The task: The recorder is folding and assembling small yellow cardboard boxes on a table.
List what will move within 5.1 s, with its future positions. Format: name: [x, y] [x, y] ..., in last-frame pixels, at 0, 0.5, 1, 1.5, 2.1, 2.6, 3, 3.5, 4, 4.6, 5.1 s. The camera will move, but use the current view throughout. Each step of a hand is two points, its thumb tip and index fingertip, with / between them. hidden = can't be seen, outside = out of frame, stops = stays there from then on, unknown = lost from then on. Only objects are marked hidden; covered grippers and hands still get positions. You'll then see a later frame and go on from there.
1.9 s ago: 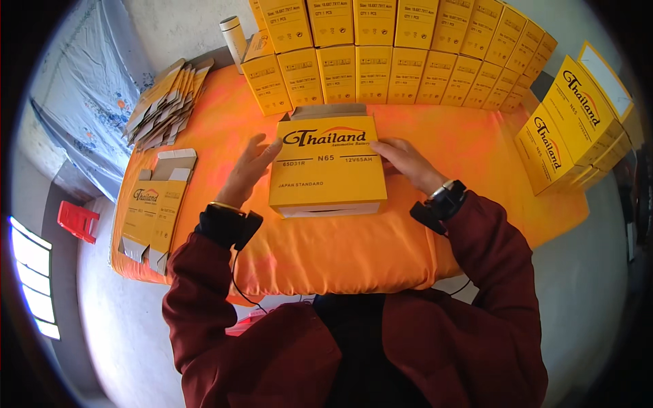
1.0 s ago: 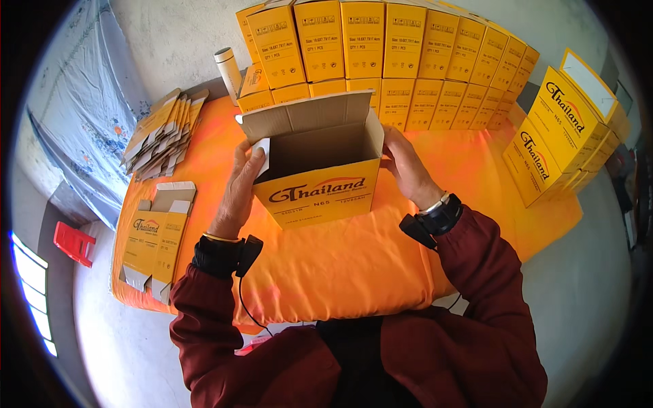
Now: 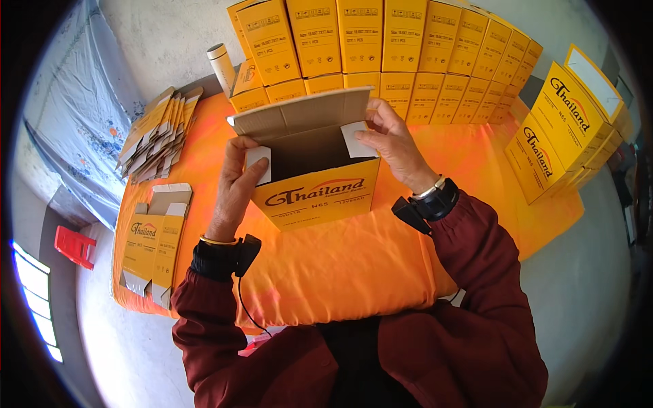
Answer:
yellow Thailand cardboard box: [311, 169] [310, 178] [311, 183] [303, 177] [302, 176] [301, 171] [300, 171] [294, 171] [294, 174] [309, 177] [165, 120]
left hand: [262, 162]/[260, 138] [255, 154]/[260, 147] [247, 154]/[257, 139] [252, 161]/[263, 157] [253, 164]/[249, 170] [251, 158]/[251, 159] [250, 159]/[249, 161] [252, 160]/[248, 164] [282, 152]/[246, 94] [282, 199]/[269, 136] [189, 176]/[150, 150]
right hand: [356, 129]/[352, 111] [372, 125]/[353, 110] [372, 155]/[353, 137] [370, 161]/[355, 139] [371, 164]/[354, 142] [361, 158]/[350, 140] [356, 157]/[344, 134] [335, 163]/[317, 129] [333, 188]/[313, 142] [356, 182]/[320, 139] [357, 155]/[355, 126]

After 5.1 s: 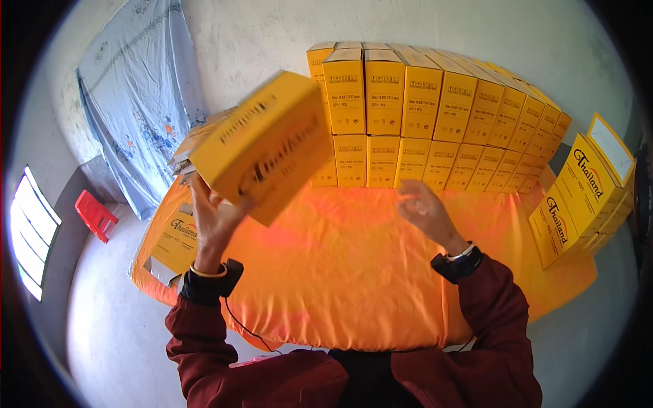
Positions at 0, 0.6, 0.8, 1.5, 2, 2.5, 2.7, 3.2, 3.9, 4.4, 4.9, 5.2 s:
yellow Thailand cardboard box: [265, 145] [295, 88] [302, 87] [299, 91] [307, 95] stops
yellow Thailand cardboard box: [178, 243] [178, 243] [178, 243] [178, 243] [178, 243] [197, 239] [195, 243] [216, 235] [364, 189] [425, 153] [435, 150] [443, 142]
left hand: [255, 195]/[220, 161] [302, 111]/[267, 99] [318, 115]/[284, 99] [319, 132]/[289, 111] [271, 224]/[260, 198] [218, 280]/[195, 264] [215, 283]/[194, 264] [233, 266]/[225, 242] [293, 187]/[266, 152] [326, 190]/[308, 146] [335, 208]/[322, 169] [336, 219]/[325, 174]
right hand: [399, 210]/[400, 185] [373, 257]/[366, 252] [373, 259]/[365, 255] [371, 258]/[362, 257] [385, 243]/[377, 243] [390, 240]/[383, 239] [390, 240]/[383, 240] [379, 246]/[376, 227] [382, 226]/[375, 188] [435, 180]/[431, 151] [442, 189]/[425, 167] [450, 193]/[432, 181]

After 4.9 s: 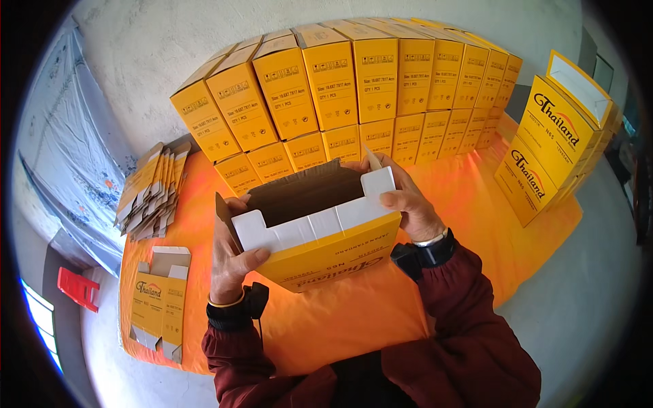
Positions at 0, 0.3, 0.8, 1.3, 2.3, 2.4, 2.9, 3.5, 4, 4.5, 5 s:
yellow Thailand cardboard box: [318, 230] [321, 228] [301, 231] [253, 250] [282, 243] [285, 245] [288, 248] [288, 252] [297, 362] [315, 271] [321, 267]
left hand: [262, 252]/[243, 201] [267, 263]/[246, 210] [262, 261]/[244, 213] [279, 270]/[266, 205] [286, 267]/[290, 231] [288, 269]/[291, 232] [290, 271]/[293, 241] [289, 267]/[290, 245] [291, 281]/[281, 253] [313, 290]/[317, 264] [305, 267]/[286, 231]
right hand: [383, 196]/[360, 165] [394, 199]/[372, 181] [400, 189]/[383, 181] [383, 204]/[372, 180] [371, 236]/[352, 212] [371, 242]/[351, 213] [372, 246]/[349, 221] [361, 247]/[343, 222] [354, 285]/[325, 243] [367, 285]/[349, 261] [360, 278]/[355, 242]

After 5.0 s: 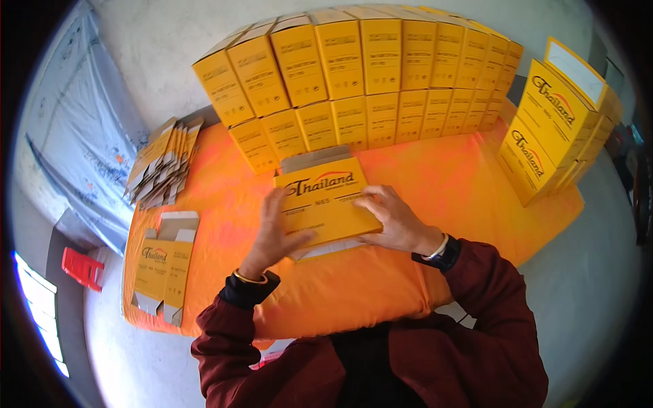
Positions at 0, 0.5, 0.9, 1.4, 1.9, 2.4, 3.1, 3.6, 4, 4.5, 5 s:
yellow Thailand cardboard box: [322, 202] [323, 195] [326, 191] [346, 178] [358, 177] [343, 191] [334, 190] [336, 194] [334, 194] [340, 192] [340, 188]
left hand: [307, 229]/[291, 192] [276, 204]/[274, 188] [261, 181]/[268, 177] [271, 154]/[287, 138] [299, 158]/[307, 141] [282, 172]/[280, 167] [290, 196]/[283, 158] [285, 187]/[283, 157] [257, 185]/[293, 165] [294, 200]/[300, 179] [295, 199]/[300, 177]
right hand: [360, 241]/[356, 204] [361, 202]/[363, 183] [401, 156]/[387, 159] [420, 124]/[399, 122] [435, 123]/[419, 117] [399, 134]/[399, 124] [374, 149]/[375, 144] [387, 166]/[382, 150] [399, 186]/[379, 157] [387, 196]/[373, 175] [382, 198]/[372, 173]

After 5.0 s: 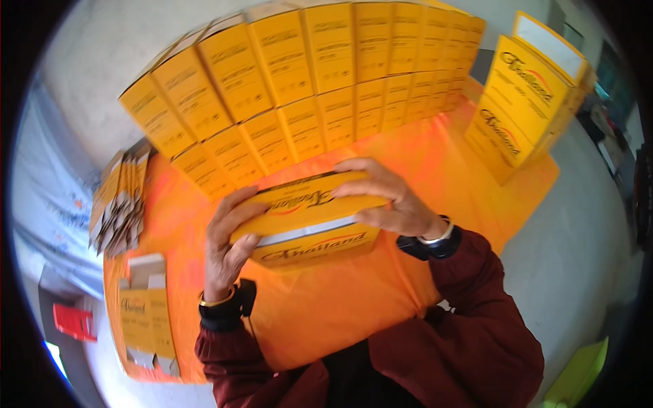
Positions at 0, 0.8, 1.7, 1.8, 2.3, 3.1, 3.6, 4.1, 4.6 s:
yellow Thailand cardboard box: [309, 219] [340, 199] [485, 151] stops
yellow Thailand cardboard box: [147, 315] [147, 315] [147, 315] [147, 315] [147, 315] [147, 315] [147, 315] [142, 330] [147, 325]
left hand: [261, 242]/[260, 210] [284, 259]/[248, 190] [300, 280]/[304, 242] [301, 280]/[305, 243] [302, 283]/[307, 248] [243, 275]/[230, 239] [181, 332]/[163, 324] [189, 338]/[161, 330] [180, 329]/[154, 319]
right hand: [359, 220]/[341, 191] [384, 233]/[394, 161] [487, 166]/[512, 156] [483, 170]/[508, 159] [474, 175]/[499, 164] [483, 179]/[520, 166] [439, 177]/[448, 151] [411, 177]/[408, 170] [399, 188]/[397, 184]

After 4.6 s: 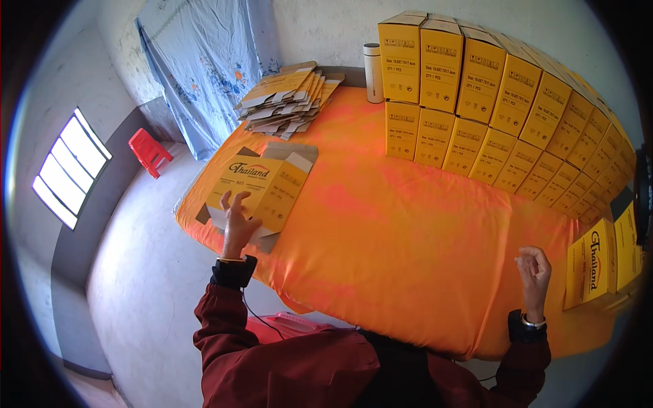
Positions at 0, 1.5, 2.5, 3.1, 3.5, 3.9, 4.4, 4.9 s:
yellow Thailand cardboard box: [260, 192] [376, 204] [407, 195] [413, 210] [421, 210] [426, 210] [426, 219] [433, 231]
left hand: [260, 220]/[247, 195] [279, 198]/[282, 168] [333, 154]/[347, 131] [346, 182]/[350, 139] [370, 191]/[377, 140] [371, 190]/[388, 146] [376, 201]/[387, 167] [388, 220]/[394, 200]
right hand: [522, 258]/[522, 255] [471, 264]/[478, 208] [490, 220]/[499, 160] [492, 212]/[501, 191] [491, 210]/[500, 186] [500, 215]/[503, 190] [493, 228]/[510, 193] [492, 245]/[500, 225]

